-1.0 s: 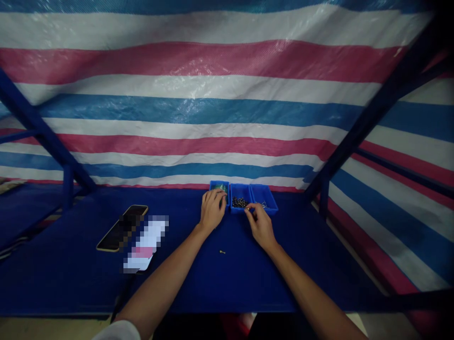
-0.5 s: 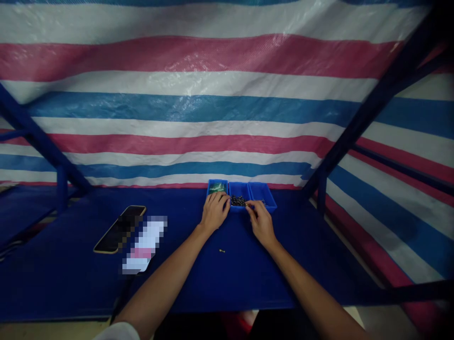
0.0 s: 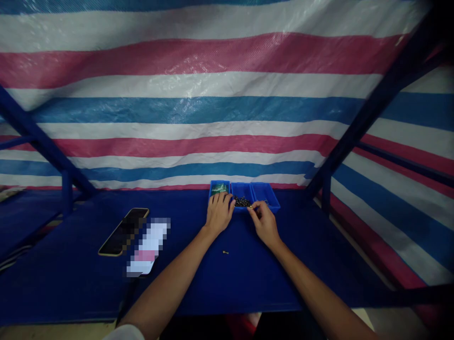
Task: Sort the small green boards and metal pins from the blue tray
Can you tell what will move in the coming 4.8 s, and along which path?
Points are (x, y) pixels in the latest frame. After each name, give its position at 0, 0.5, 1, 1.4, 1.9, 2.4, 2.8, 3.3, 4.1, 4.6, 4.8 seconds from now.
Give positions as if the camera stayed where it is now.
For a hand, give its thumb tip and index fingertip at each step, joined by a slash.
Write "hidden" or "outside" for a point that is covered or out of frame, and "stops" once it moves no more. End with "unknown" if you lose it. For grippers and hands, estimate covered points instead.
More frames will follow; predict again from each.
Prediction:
right hand: (251, 208)/(251, 208) (251, 208)/(251, 209) (249, 209)/(252, 213) (250, 209)/(253, 214) (251, 207)/(252, 213) (252, 208)/(255, 218) (254, 207)/(248, 202) (250, 209)/(250, 212) (258, 206)/(249, 200) (250, 209)/(253, 215) (250, 209)/(254, 215)

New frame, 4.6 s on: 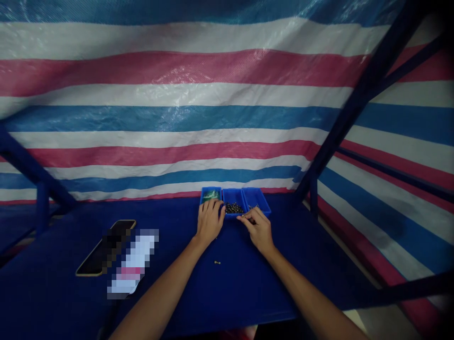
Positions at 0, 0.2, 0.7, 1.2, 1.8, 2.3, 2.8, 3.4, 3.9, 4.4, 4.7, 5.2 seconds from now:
left hand: (224, 207)/(225, 203) (224, 207)/(225, 202) (224, 207)/(225, 202) (224, 207)/(225, 203) (223, 207)/(225, 203) (214, 203)/(219, 201) (214, 202)/(218, 201) (225, 208)/(227, 205) stops
right hand: (241, 215)/(244, 221) (241, 216)/(245, 221) (248, 213)/(240, 208) (247, 211)/(241, 209) (243, 211)/(240, 206) (216, 246)/(213, 234) (223, 233)/(224, 232) (243, 216)/(234, 208) (245, 212)/(241, 211) (245, 213)/(240, 211) (242, 214)/(241, 213) (241, 214)/(242, 214)

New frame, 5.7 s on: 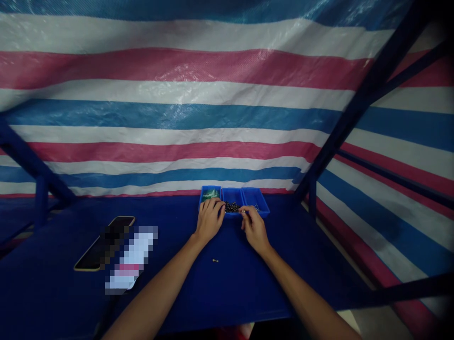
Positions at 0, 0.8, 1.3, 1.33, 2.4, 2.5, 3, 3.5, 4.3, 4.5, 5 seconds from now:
small brass pin: (215, 261) (215, 261) (215, 261) (215, 261) (215, 261) (215, 261) (217, 252) (219, 245) hidden hidden hidden
right hand: (245, 212)/(239, 211) (243, 213)/(244, 215) (247, 212)/(240, 204) (246, 212)/(241, 203) (245, 211)/(242, 209) (245, 211)/(241, 210) (211, 264)/(218, 247) (214, 248)/(220, 243) (225, 231)/(227, 231) (225, 229)/(227, 230) (231, 223)/(228, 224)

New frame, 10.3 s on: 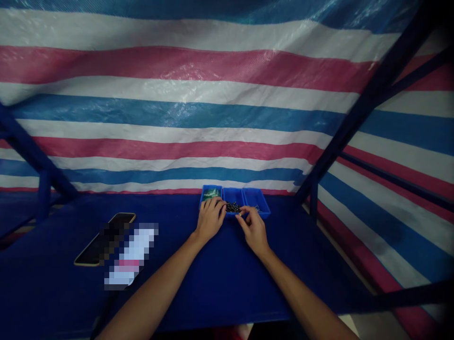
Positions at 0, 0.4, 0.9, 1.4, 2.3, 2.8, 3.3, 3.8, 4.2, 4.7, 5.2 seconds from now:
left hand: (225, 207)/(228, 204) (225, 207)/(228, 205) (225, 207)/(228, 205) (225, 207)/(228, 204) (225, 207)/(228, 204) (225, 207)/(228, 205) (225, 207)/(228, 205) (225, 208)/(228, 205) (233, 215)/(234, 211) (234, 218)/(233, 213) (232, 214)/(229, 206)
right hand: (240, 215)/(240, 209) (242, 214)/(240, 208) (240, 214)/(237, 212) (244, 213)/(238, 209) (243, 212)/(237, 210) (244, 213)/(238, 209) (252, 209)/(251, 205) (257, 207)/(266, 200) (258, 207)/(265, 200) stops

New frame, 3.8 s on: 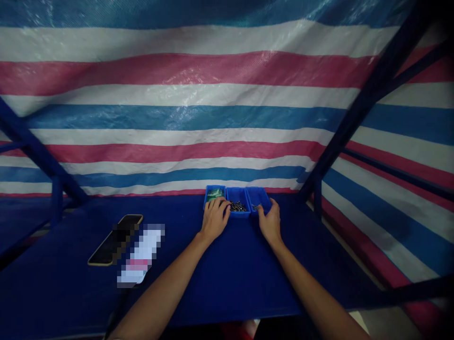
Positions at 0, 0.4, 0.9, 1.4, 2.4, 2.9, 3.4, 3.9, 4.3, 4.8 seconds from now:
blue tray of silver pins: (259, 200) (259, 200) (258, 201) (258, 200) (258, 202) (258, 203) (262, 199) (267, 195) (270, 193) (270, 191)
blue tray of dark brass pins: (238, 201) (238, 201) (238, 201) (237, 201) (237, 202) (237, 204) (238, 205) (242, 207) (246, 209) (249, 211)
left hand: (229, 207)/(232, 204) (237, 214)/(238, 209) (238, 216)/(237, 211) (236, 213)/(233, 204) (235, 213)/(233, 210) (241, 218)/(233, 215) (241, 219)/(242, 216) (244, 223)/(248, 219) (244, 224)/(250, 221) (252, 234)/(250, 218)
right hand: (261, 205)/(270, 198) (261, 204)/(269, 198) (263, 205)/(270, 198) (264, 206)/(267, 199) (268, 204)/(269, 202) (270, 205)/(270, 204) (272, 203)/(273, 200) (278, 201)/(278, 195) (281, 201)/(283, 193) (279, 200)/(283, 190)

